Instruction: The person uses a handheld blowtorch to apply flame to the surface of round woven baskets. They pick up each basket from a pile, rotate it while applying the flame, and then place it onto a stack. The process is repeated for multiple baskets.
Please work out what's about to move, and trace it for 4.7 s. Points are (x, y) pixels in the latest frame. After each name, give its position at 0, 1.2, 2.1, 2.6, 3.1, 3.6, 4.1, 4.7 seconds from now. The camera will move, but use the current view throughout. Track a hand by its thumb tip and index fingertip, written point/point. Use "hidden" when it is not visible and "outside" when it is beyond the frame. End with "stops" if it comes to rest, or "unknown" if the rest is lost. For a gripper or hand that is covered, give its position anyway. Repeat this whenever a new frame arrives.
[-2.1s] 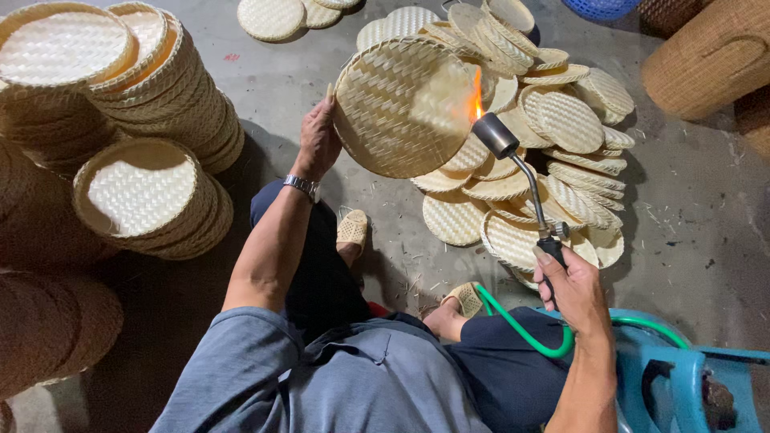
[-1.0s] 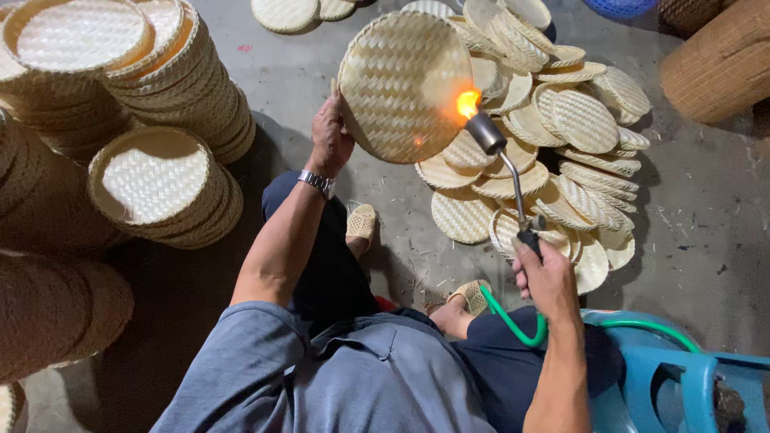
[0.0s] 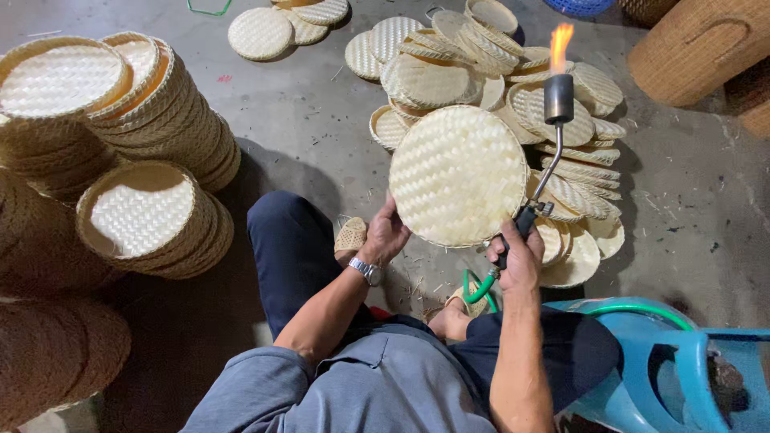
blowtorch with green hose: (553, 162) (449, 211) (458, 187) (489, 189) (489, 186) (502, 181) (481, 196) (503, 175)
round woven bamboo basket: (458, 176) (403, 140) (402, 115) (386, 85) (389, 82) (388, 95) (390, 88) (392, 113)
left hand: (392, 195)/(406, 183) (357, 141)/(370, 142) (339, 118)/(349, 116) (318, 97)/(335, 92) (312, 75)/(329, 75) (318, 70)/(334, 73) (321, 73)/(337, 72) (342, 82)/(354, 91)
right hand: (505, 221)/(512, 223) (479, 268)/(484, 280) (481, 248)/(485, 257) (505, 253)/(505, 267) (511, 248)/(514, 264) (517, 243)/(517, 260) (504, 254)/(503, 264) (518, 233)/(519, 248)

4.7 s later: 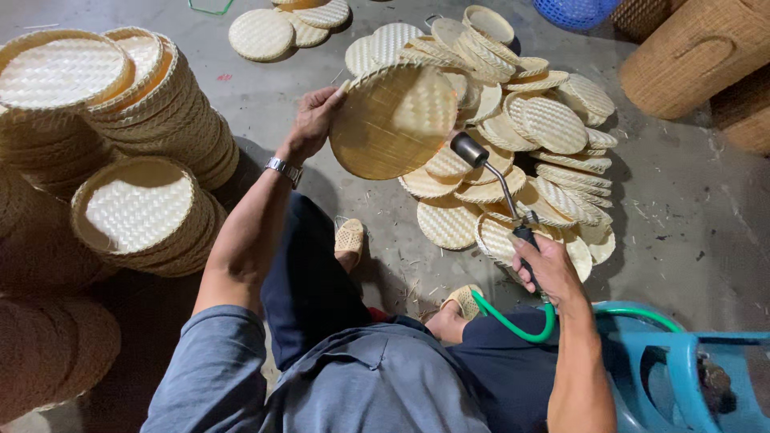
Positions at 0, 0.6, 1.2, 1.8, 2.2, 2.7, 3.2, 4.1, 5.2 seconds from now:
blowtorch with green hose: (500, 183) (498, 170) (504, 171) (466, 131) (500, 184) (492, 160) (554, 163) (554, 171) (445, 227)
round woven bamboo basket: (392, 120) (392, 127) (394, 99) (430, 128) (418, 123) (427, 129) (445, 172) (452, 242) (395, 134)
left hand: (343, 90)/(355, 98) (370, 120)/(374, 117) (395, 168)/(401, 166) (417, 201)/(422, 194) (416, 198)/(422, 187) (427, 213)/(431, 202) (458, 249)/(464, 232) (411, 202)/(417, 201) (357, 167)/(355, 163)
right hand: (515, 240)/(516, 255) (519, 235)/(515, 248) (520, 235)/(519, 250) (482, 194)/(484, 210) (509, 250)/(511, 267) (492, 228)/(494, 242) (488, 215)/(500, 219) (529, 232)/(536, 237) (473, 279)/(478, 276)

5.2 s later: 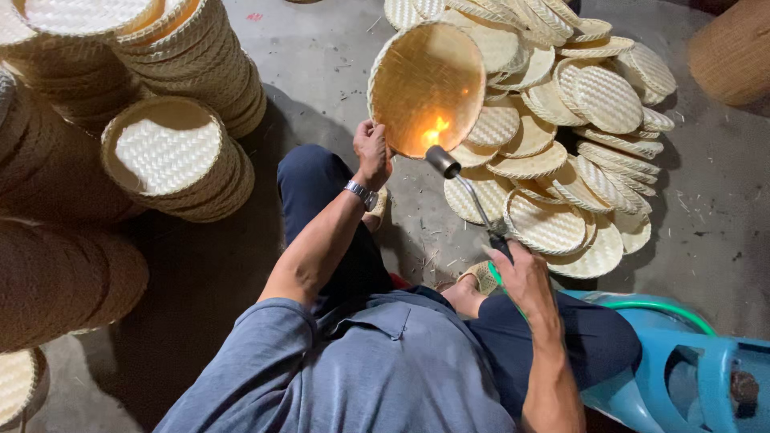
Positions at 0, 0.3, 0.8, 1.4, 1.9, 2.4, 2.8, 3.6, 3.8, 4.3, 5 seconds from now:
blowtorch with green hose: (472, 196) (507, 168) (506, 171) (531, 158) (519, 151) (483, 140) (547, 194) (553, 176) (558, 175) (542, 172) (530, 176)
round woven bamboo basket: (427, 90) (427, 92) (427, 91) (439, 103) (444, 108) (459, 119) (455, 114) (377, 35) (251, 48) (131, 150) (152, 147)
left hand: (383, 124)/(381, 118) (384, 125)/(382, 120) (384, 127)/(381, 120) (390, 128)/(389, 121) (396, 132)/(389, 120) (404, 130)/(399, 118) (401, 116)/(401, 109) (320, 80)/(316, 69) (213, 105)/(204, 99) (132, 199)/(131, 206) (151, 190)/(143, 204)
right hand: (494, 252)/(499, 249) (514, 223)/(515, 229) (514, 228)/(515, 236) (535, 212)/(536, 221) (523, 212)/(522, 228) (501, 207)/(499, 218) (548, 246)/(542, 265) (553, 234)/(550, 249) (557, 226)/(551, 245) (548, 230)/(545, 237) (538, 234)/(537, 245)

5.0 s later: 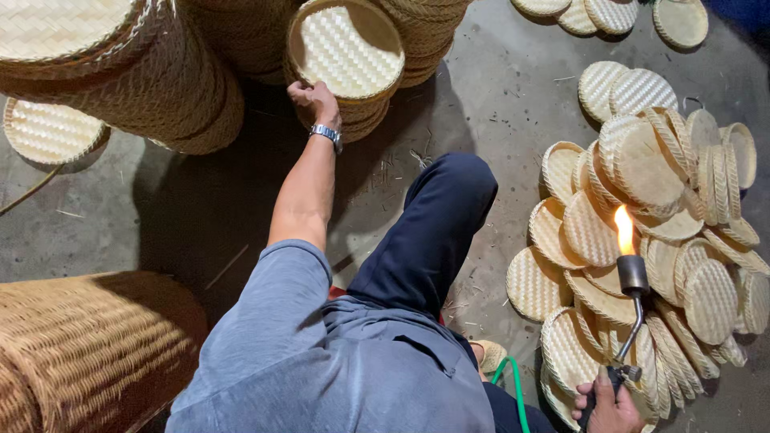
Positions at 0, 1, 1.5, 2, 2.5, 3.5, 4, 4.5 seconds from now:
blowtorch with green hose: (635, 322) outside outside outside (764, 351) outside outside outside
round woven bamboo basket: hidden hidden hidden hidden hidden (624, 250) (561, 263) (541, 274)
round woven basket with a loose splinter: (650, 165) (650, 165) (650, 165) (651, 146) (650, 143) (557, 273) (488, 290) (488, 290)
round woven bamboo basket: hidden hidden (653, 141) (644, 120) (649, 112) (587, 189) (555, 230) (539, 242)
left hand: (319, 83)/(303, 88) (598, 194)/(607, 176) (617, 171)/(585, 157) (628, 126)/(582, 122) (630, 121)/(621, 127) (551, 239)/(544, 222) (544, 266)/(547, 223) (525, 263)/(526, 246)
right hand: (603, 374)/(592, 380) (711, 422)/(707, 427) (717, 398)/(711, 401) (705, 375)/(701, 373) (682, 361)/(670, 364) (701, 366)/(689, 375) (708, 380)/(696, 388) (709, 378)/(698, 386)

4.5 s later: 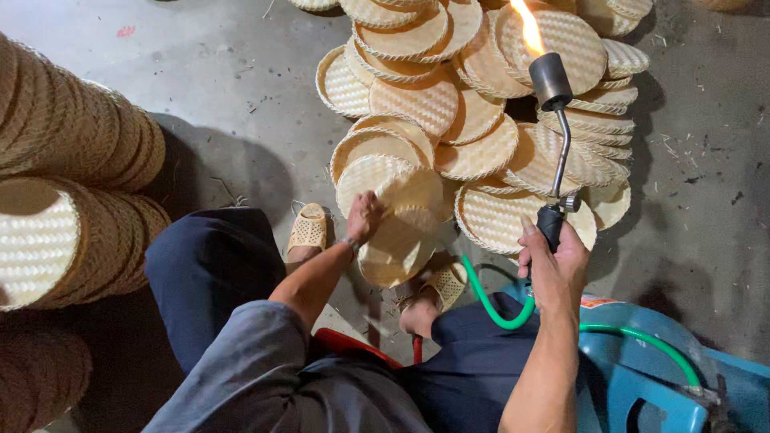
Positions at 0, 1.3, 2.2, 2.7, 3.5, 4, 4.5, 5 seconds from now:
blowtorch with green hose: (565, 144) (436, 185) (476, 190) (430, 193) (419, 229) (473, 219) (436, 196) (558, 194)
round woven bamboo basket: (407, 202) (352, 68) (349, 94) (353, 65) (316, 41) (337, 80) (355, 131) (383, 130)
round woven bamboo basket: (373, 186) (333, 275) stops
left hand: (387, 208)/(375, 194) (254, 76)/(274, 60) (258, 98)/(276, 86) (259, 90)/(273, 85) (233, 86)/(244, 76) (235, 86)/(254, 76) (291, 108)/(307, 105) (301, 165)/(316, 150)
right hand: (527, 223)/(530, 234) (453, 278)/(452, 285) (474, 271)/(473, 287) (451, 275)/(449, 280) (453, 308)/(453, 323) (491, 298)/(487, 311) (472, 284)/(470, 300) (491, 271)/(493, 263)

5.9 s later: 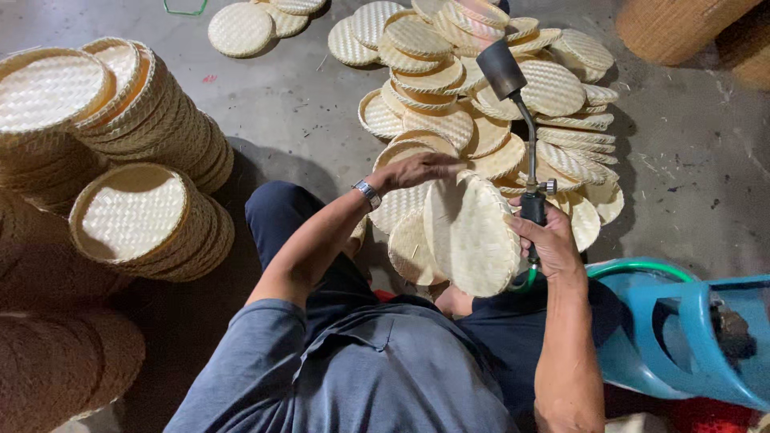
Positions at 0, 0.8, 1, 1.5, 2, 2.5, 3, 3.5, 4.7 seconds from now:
blowtorch with green hose: (532, 135) (478, 158) (451, 176) (458, 177) (445, 164) (487, 153) (504, 136) (491, 125) (496, 133)
round woven bamboo basket: (472, 233) (411, 139) (389, 108) (363, 79) (374, 70) (371, 60) (373, 61) (384, 87) (383, 72)
left hand: (452, 173)/(462, 164) (368, 129)/(375, 124) (339, 118)/(347, 114) (307, 104)/(316, 95) (313, 87)/(322, 81) (300, 69)/(310, 63) (300, 42)/(313, 39) (337, 53)/(346, 58) (387, 143)/(393, 140)
right hand: (510, 222)/(513, 206) (491, 221)/(491, 232) (479, 235)/(481, 243) (485, 230)/(489, 243) (477, 218)/(484, 234) (501, 212)/(502, 234) (519, 201)/(515, 219) (507, 189)/(505, 209) (511, 193)/(510, 214)

